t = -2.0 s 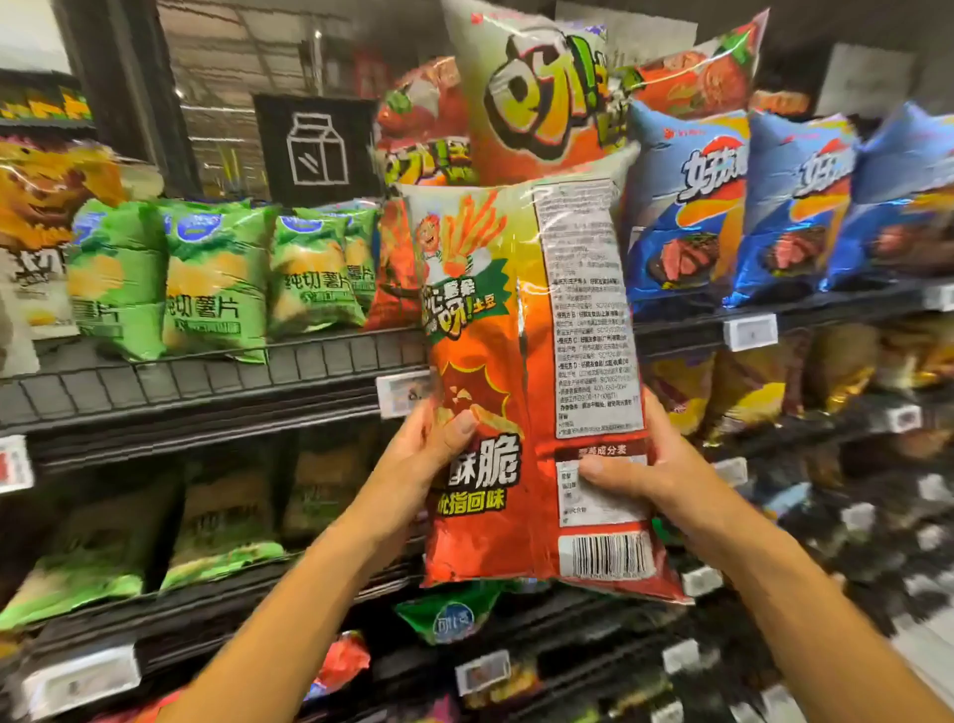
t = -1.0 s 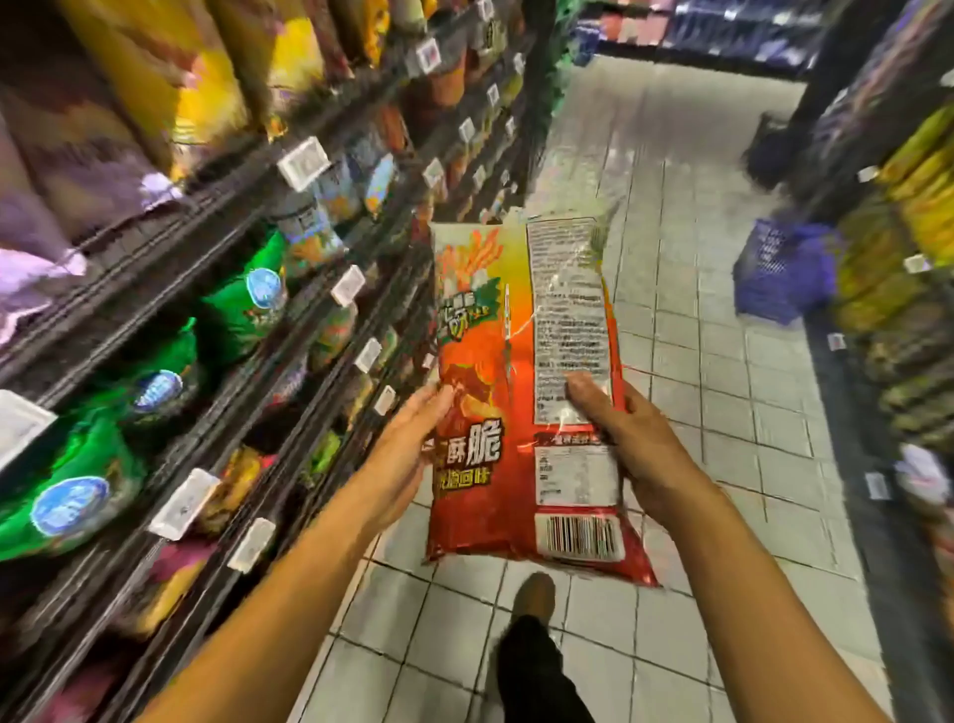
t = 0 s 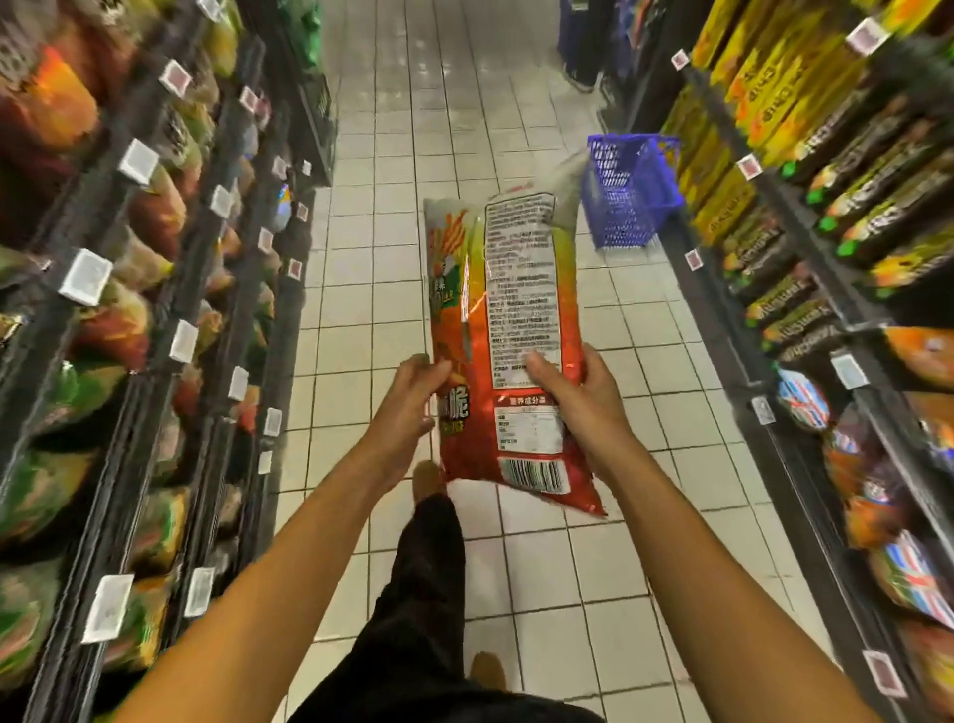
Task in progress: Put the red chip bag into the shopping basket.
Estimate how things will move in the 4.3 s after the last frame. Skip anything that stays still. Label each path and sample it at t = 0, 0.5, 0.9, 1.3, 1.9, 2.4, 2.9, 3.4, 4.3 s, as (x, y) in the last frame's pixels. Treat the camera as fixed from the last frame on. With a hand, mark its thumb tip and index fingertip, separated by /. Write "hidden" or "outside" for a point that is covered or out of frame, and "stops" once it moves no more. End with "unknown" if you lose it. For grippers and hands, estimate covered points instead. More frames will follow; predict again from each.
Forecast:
red chip bag: (511, 343) (513, 162) (581, 108) (631, 62) (663, 96) (648, 168) (630, 176) (624, 195) (633, 100)
left hand: (448, 347)/(440, 342) (475, 167)/(477, 192) (551, 97)/(545, 123) (611, 53)/(599, 81) (651, 89)/(639, 110) (637, 167)/(637, 173) (622, 175)/(625, 177) (614, 194)/(610, 202) (587, 104)/(585, 114)
right hand: (523, 346)/(542, 330) (530, 150)/(540, 159) (602, 98)/(600, 117) (650, 59)/(641, 78) (678, 112)/(673, 126) (658, 175)/(653, 189) (641, 179)/(638, 189) (633, 196)/(631, 202) (642, 108)/(639, 104)

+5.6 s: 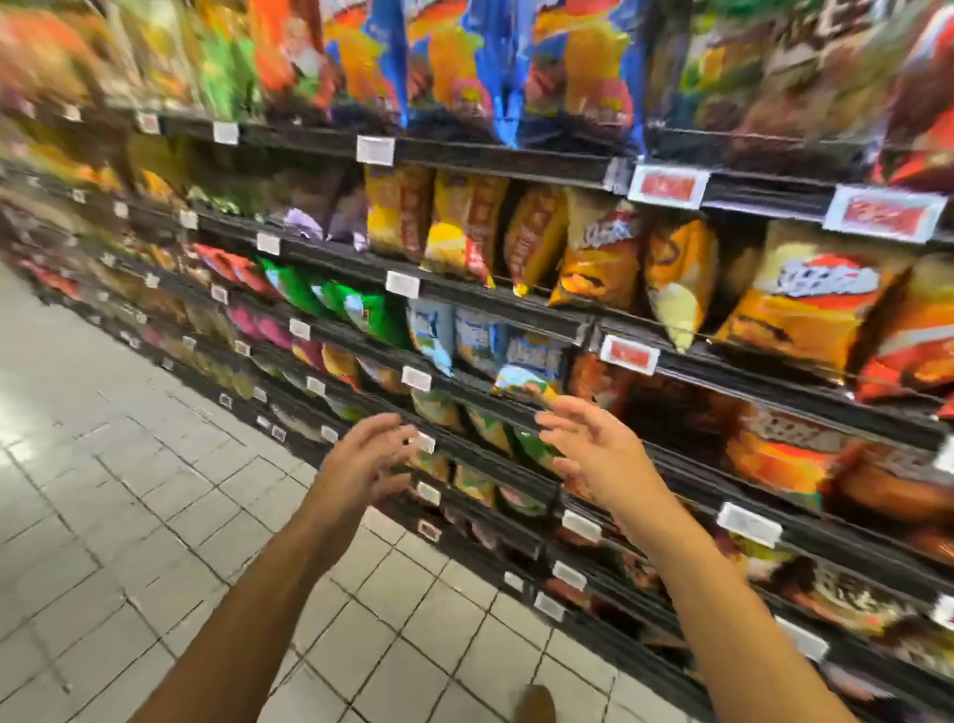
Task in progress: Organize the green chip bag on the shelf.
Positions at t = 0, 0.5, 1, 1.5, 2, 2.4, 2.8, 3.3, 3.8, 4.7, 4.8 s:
left hand: (395, 427)/(396, 408) (279, 181)/(268, 160) (139, 56)/(117, 29) (41, 0)/outside (132, 27)/(128, 13) (174, 44)/(176, 34) (208, 74)/(213, 67) (200, 75)/(228, 65) (214, 81)/(230, 67) (204, 26)/(223, 13) (212, 32)/(241, 18)
right hand: (540, 415)/(537, 388) (377, 174)/(373, 142) (241, 53)/(238, 13) outside outside (217, 24)/(233, 4) (220, 58)/(235, 37) (217, 54)/(224, 26) (230, 60)/(252, 53) outside outside

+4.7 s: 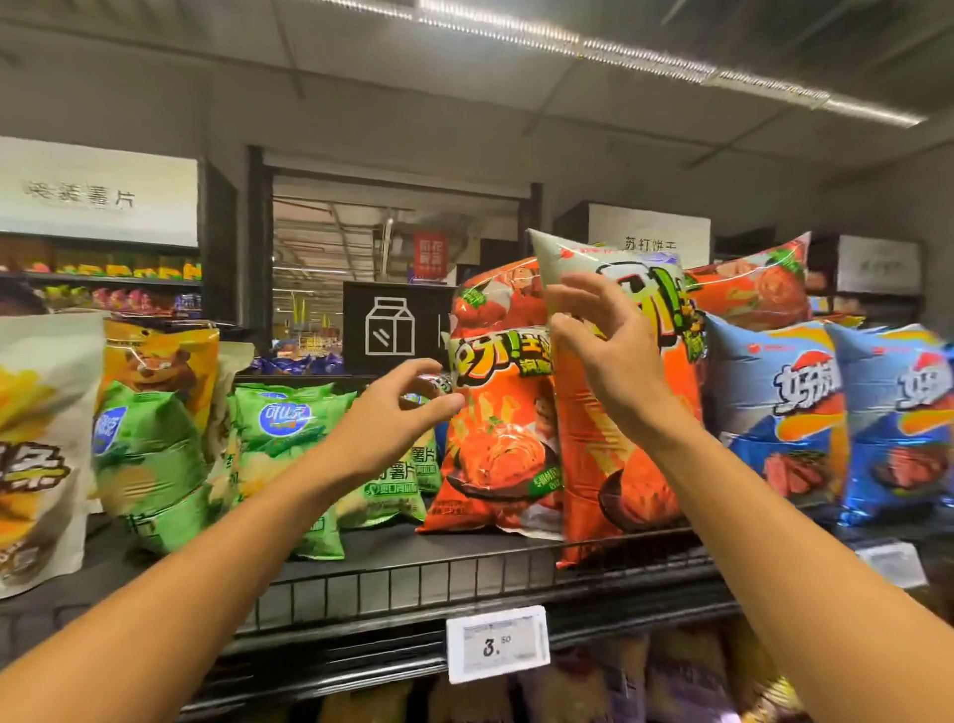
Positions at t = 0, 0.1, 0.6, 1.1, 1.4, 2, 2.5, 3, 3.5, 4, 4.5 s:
red chip bag: (623, 400) (623, 400) (630, 398) (629, 397) (620, 381) (574, 375) (568, 374) (568, 363) (575, 350) (579, 384) (568, 359)
left hand: (471, 403)/(448, 370) (521, 418)/(489, 378) (634, 457)/(571, 410) (649, 492)/(583, 408) (624, 474)/(555, 397) (585, 476)/(541, 430) (568, 460)/(525, 414) (586, 493)/(523, 418) (572, 506)/(518, 411) (592, 477)/(517, 421) (574, 504)/(517, 415)
right hand: (552, 322)/(554, 281) (616, 310)/(632, 265) (677, 391)/(670, 377) (694, 430)/(646, 406) (693, 435)/(650, 403) (638, 439)/(600, 412) (641, 439)/(597, 425) (653, 446)/(612, 414) (638, 471)/(600, 432) (676, 437)/(598, 436) (649, 466)/(607, 417)

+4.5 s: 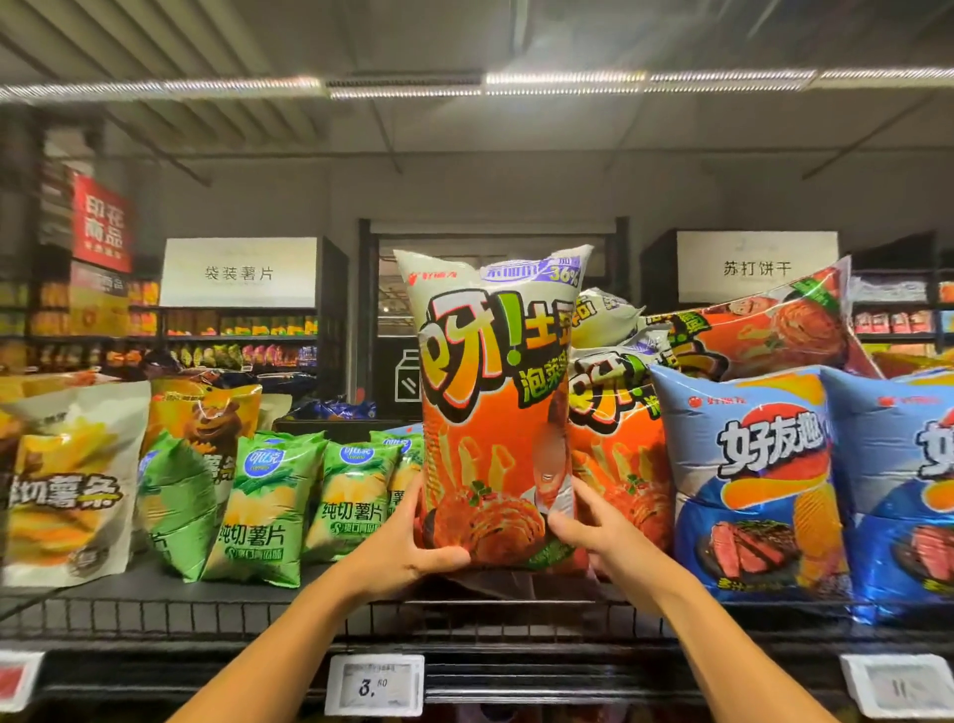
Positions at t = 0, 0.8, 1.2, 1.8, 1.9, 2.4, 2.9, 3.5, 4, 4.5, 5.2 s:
red chip bag: (496, 414) (536, 468) (503, 430) (504, 424) (503, 422) (515, 345) (474, 364) (484, 413) (479, 429) (476, 431) (480, 405)
left hand: (473, 559)/(447, 468) (486, 570)/(459, 488) (475, 578)/(446, 463) (476, 535)/(452, 458) (477, 535)/(450, 455) (512, 467)/(451, 406) (441, 446)/(464, 432) (463, 485)/(447, 438) (427, 408)/(459, 443) (412, 383)/(447, 439) (444, 440)/(446, 422)
right hand: (542, 526)/(547, 472) (536, 588)/(517, 514) (528, 571)/(550, 465) (548, 498)/(542, 470) (549, 501)/(547, 464) (514, 456)/(549, 407) (560, 408)/(576, 377) (531, 457)/(540, 420) (535, 422)/(508, 446) (530, 394)/(505, 434) (532, 468)/(523, 441)

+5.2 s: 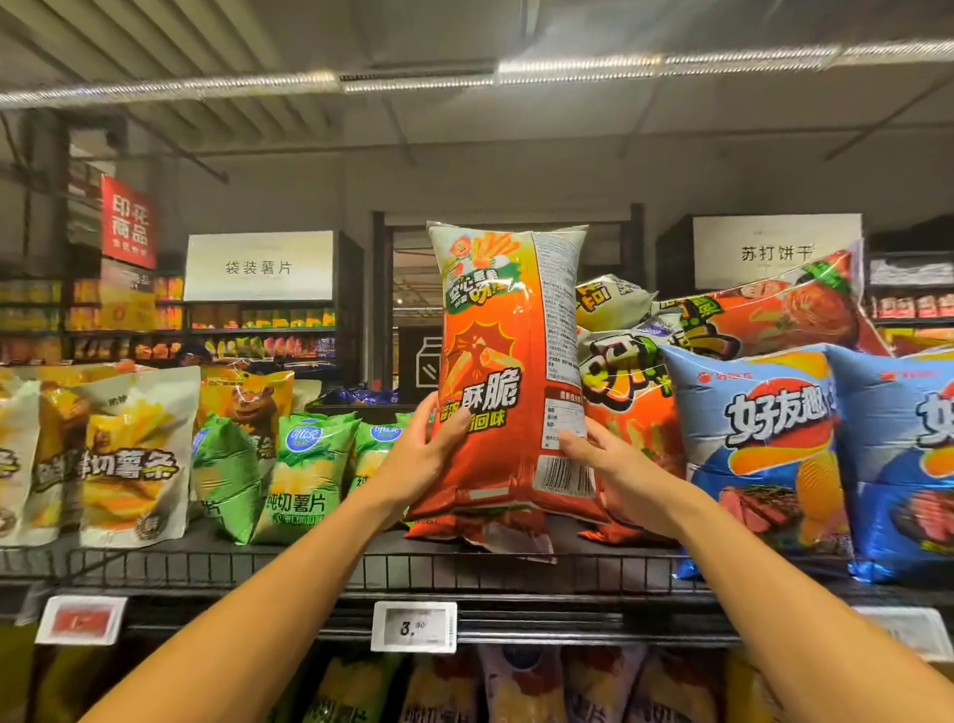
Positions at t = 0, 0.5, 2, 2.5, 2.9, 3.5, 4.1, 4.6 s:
red chip bag: (504, 380) (521, 369) (501, 352) (528, 379) (536, 397) (533, 374) (504, 362) (526, 374)
left hand: (473, 411)/(472, 397) (544, 440)/(480, 387) (442, 413)/(485, 421) (484, 415)/(493, 421) (521, 433)/(470, 408) (517, 417)/(464, 348) (532, 408)/(467, 356) (497, 404)/(492, 374)
right hand: (552, 435)/(543, 414) (589, 424)/(557, 428) (572, 426)/(574, 378) (583, 421)/(576, 403) (588, 417)/(554, 425) (560, 426)/(570, 406) (573, 413)/(566, 398) (600, 412)/(561, 409)

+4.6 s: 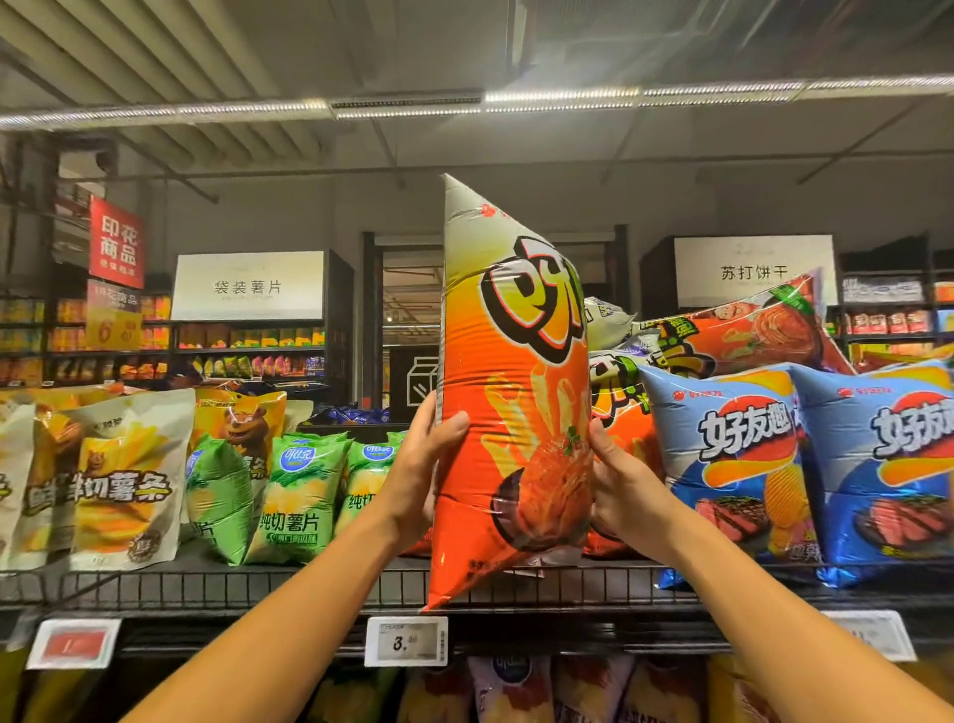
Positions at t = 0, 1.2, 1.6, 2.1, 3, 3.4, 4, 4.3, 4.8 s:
red chip bag: (511, 395) (552, 434) stops
left hand: (484, 425)/(479, 395) (529, 487)/(504, 446) (530, 495)/(496, 456) (506, 472)/(467, 453) (218, 483)/(221, 465) (268, 505)/(273, 493) (264, 521)/(270, 477) (254, 543)/(266, 477) (261, 540)/(261, 469)
right hand: (579, 430)/(545, 427) (587, 462)/(606, 447) (589, 465)/(610, 448) (611, 438)/(630, 405) (350, 446)/(368, 426) (341, 468)/(341, 475) (306, 507)/(321, 473) (307, 533)/(324, 487) (318, 531)/(340, 487)

